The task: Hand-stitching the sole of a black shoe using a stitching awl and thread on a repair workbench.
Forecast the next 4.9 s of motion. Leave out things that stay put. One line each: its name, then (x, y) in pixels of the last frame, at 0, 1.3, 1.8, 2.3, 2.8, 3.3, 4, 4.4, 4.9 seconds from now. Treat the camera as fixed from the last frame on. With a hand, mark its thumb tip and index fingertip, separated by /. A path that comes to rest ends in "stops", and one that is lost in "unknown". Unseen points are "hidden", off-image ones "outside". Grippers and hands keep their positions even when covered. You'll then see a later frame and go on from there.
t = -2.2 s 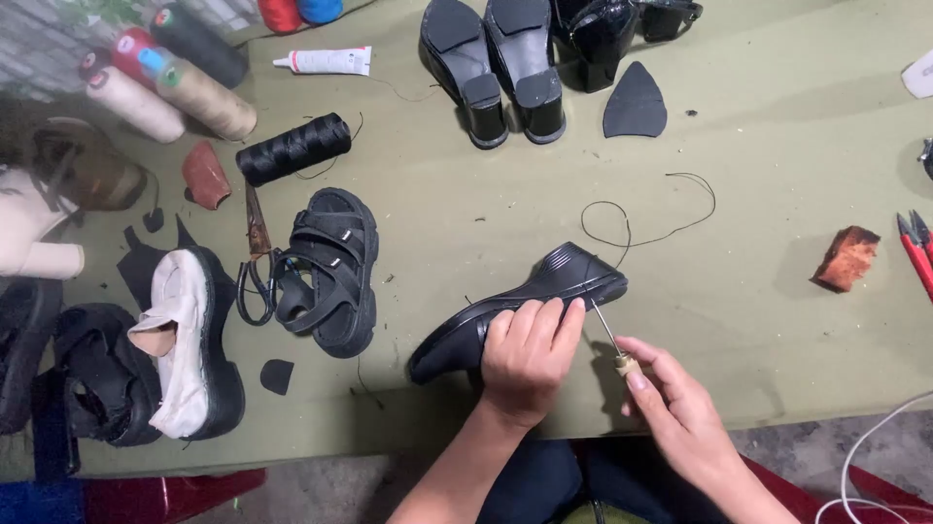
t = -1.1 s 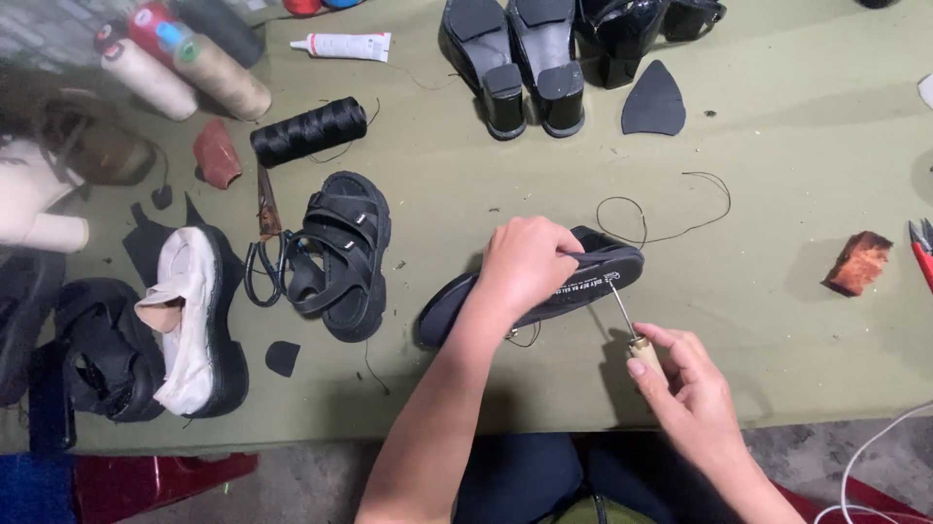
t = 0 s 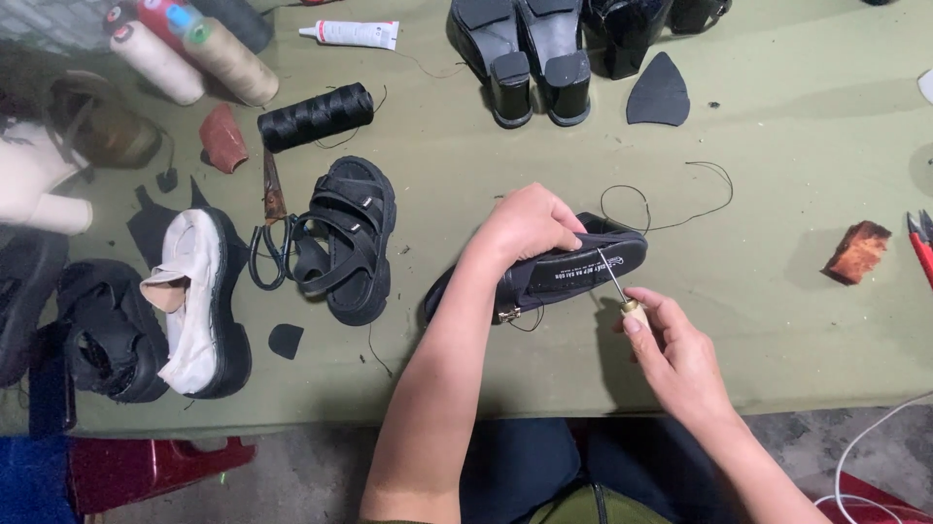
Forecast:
left hand: (578, 247)/(581, 231) (586, 258)/(580, 252) (583, 246)/(594, 256) (587, 258)/(595, 265) (571, 252)/(588, 261) stops

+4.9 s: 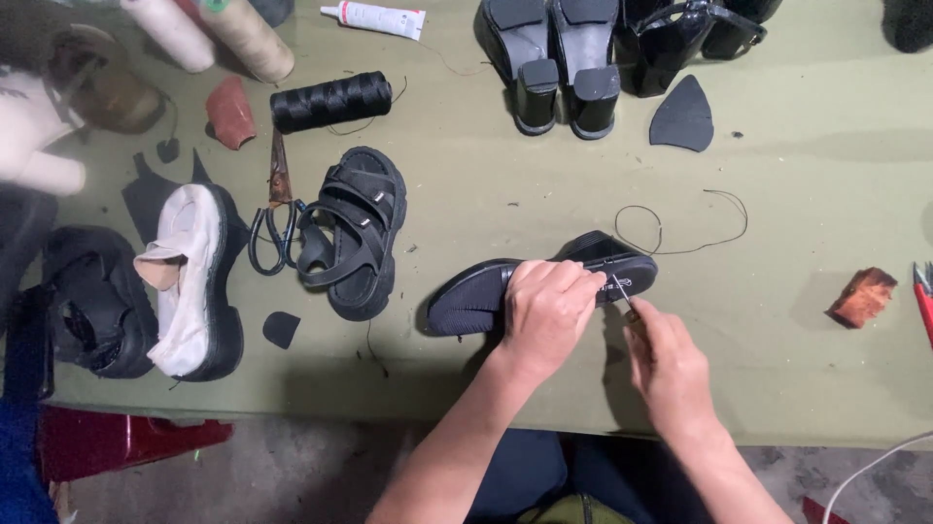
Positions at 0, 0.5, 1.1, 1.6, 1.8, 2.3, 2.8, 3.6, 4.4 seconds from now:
wooden-handled stitching awl: (636, 320) (628, 325) (630, 321) (629, 324) (629, 321) (622, 296) (620, 311) (626, 334) (628, 345)
left hand: (589, 269)/(601, 282) (580, 273)/(598, 286) (587, 273)/(602, 286) (599, 278)/(606, 285) (597, 281)/(603, 284) (600, 283)/(606, 290) (598, 285)/(604, 284) (599, 291)/(605, 292) (593, 289)/(608, 300)
right hand: (631, 334)/(636, 303) (624, 337)/(628, 307) (628, 334)/(634, 305) (625, 335)/(624, 309) (622, 331)/(626, 305) (623, 323)/(624, 294) (620, 316)/(614, 291) (630, 342)/(614, 322) (624, 358)/(630, 332)

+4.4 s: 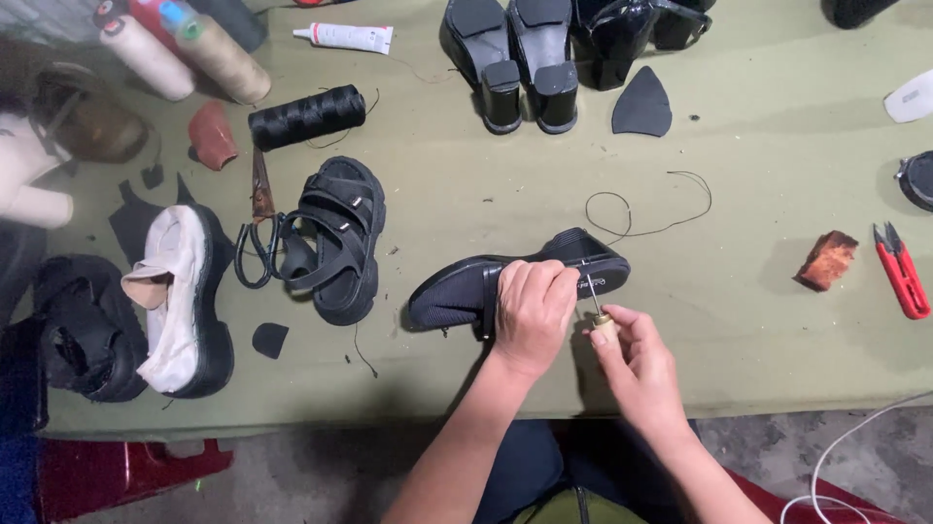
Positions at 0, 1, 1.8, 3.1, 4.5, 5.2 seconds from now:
loose length of black thread: (649, 223) (649, 223) (649, 223) (646, 219) (613, 215) (476, 201)
left hand: (558, 269)/(572, 277) (562, 263)/(565, 260) (569, 268)/(568, 263) (558, 222)/(582, 243) (505, 202)/(514, 217) (541, 239)/(561, 237)
right hand: (599, 337)/(604, 312) (596, 316)/(587, 297) (593, 328)/(603, 297) stops

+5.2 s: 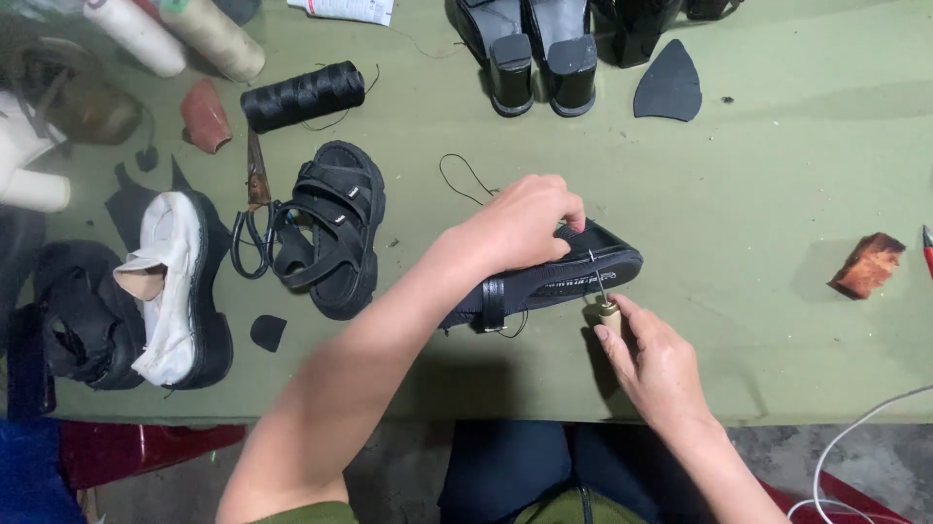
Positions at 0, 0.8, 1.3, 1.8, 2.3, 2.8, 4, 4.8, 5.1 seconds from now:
loose length of black thread: (481, 194) (483, 198) (490, 203) (490, 200) (490, 200) (502, 213) stops
left hand: (550, 238)/(573, 236) (556, 248)/(554, 262) (581, 227)/(582, 248) (589, 219)/(591, 239) (551, 246)/(549, 269) (564, 262)/(563, 269) (567, 271)/(568, 269) stops
right hand: (603, 331)/(613, 298) (597, 329)/(612, 301) (598, 330)/(611, 300) (598, 328)/(611, 300) (596, 328)/(611, 300) (599, 333)/(610, 304) (605, 330)/(610, 303) (622, 317)/(591, 308) (610, 325)/(604, 306)

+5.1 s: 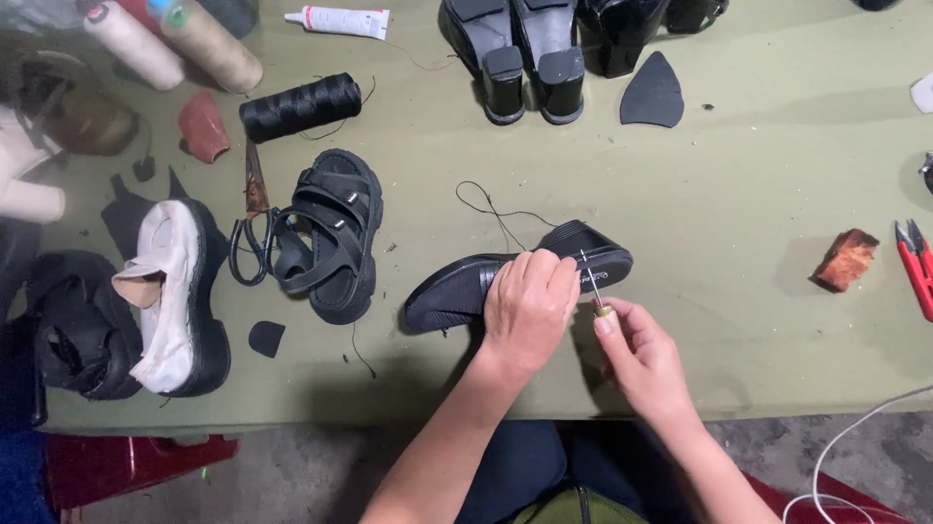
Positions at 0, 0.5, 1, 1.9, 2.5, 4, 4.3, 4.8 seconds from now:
wooden-handled stitching awl: (605, 316) (609, 321) (609, 328) (614, 333) (600, 331) (592, 349) (606, 341) (600, 340)
left hand: (563, 264)/(565, 269) (575, 269)/(566, 269) (562, 262)/(564, 269) (564, 261)/(566, 266) (566, 261)/(567, 263) (567, 262)/(564, 268) (561, 251)/(562, 247) (559, 242)/(560, 240)
right hand: (603, 323)/(597, 305) (600, 331)/(610, 311) (620, 327)/(591, 322) (618, 337)/(593, 331) (597, 343)/(597, 315) (596, 362)/(594, 339) (610, 352)/(608, 331) (603, 351)/(598, 328)

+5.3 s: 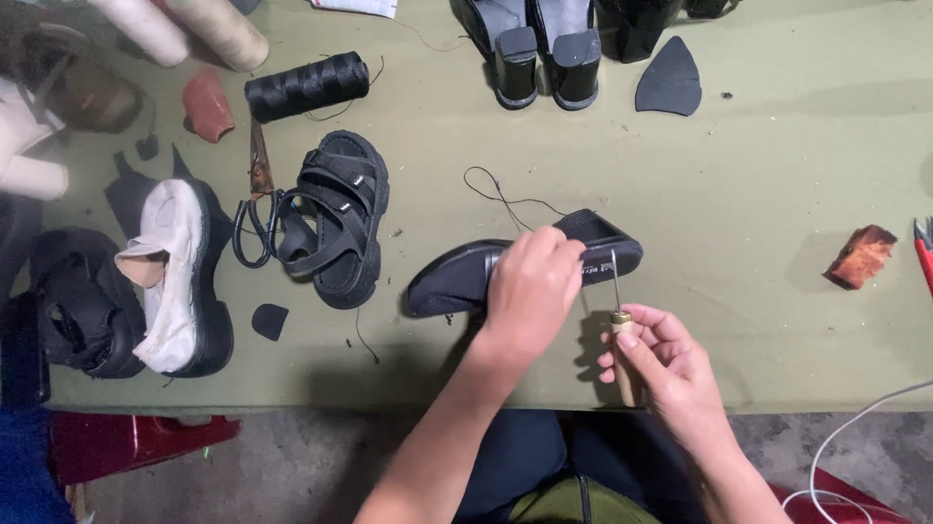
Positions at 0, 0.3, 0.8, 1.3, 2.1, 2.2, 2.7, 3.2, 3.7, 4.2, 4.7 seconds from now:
wooden-handled stitching awl: (622, 325) (626, 322) (638, 317) (630, 337) (636, 353) (637, 354) (637, 356) (636, 352) (634, 354) (631, 344) (629, 342)
left hand: (569, 256)/(574, 257) (555, 263)/(570, 270) (560, 259)/(573, 274) (568, 268)/(570, 291) (574, 281)/(576, 300) (574, 283)/(574, 297) (564, 303)/(578, 299) (566, 292)/(573, 287) (563, 276)/(578, 287) (556, 269)/(597, 250) (563, 260)/(580, 270)
right hand: (625, 337)/(619, 313) (626, 333)/(620, 310) (641, 329)/(635, 306) (634, 349)/(623, 326) (642, 366)/(629, 341) (643, 366)/(629, 341) (642, 368)/(629, 345) (643, 362)/(628, 341) (639, 364)/(626, 342) (634, 355)/(624, 334) (633, 353)/(624, 332)

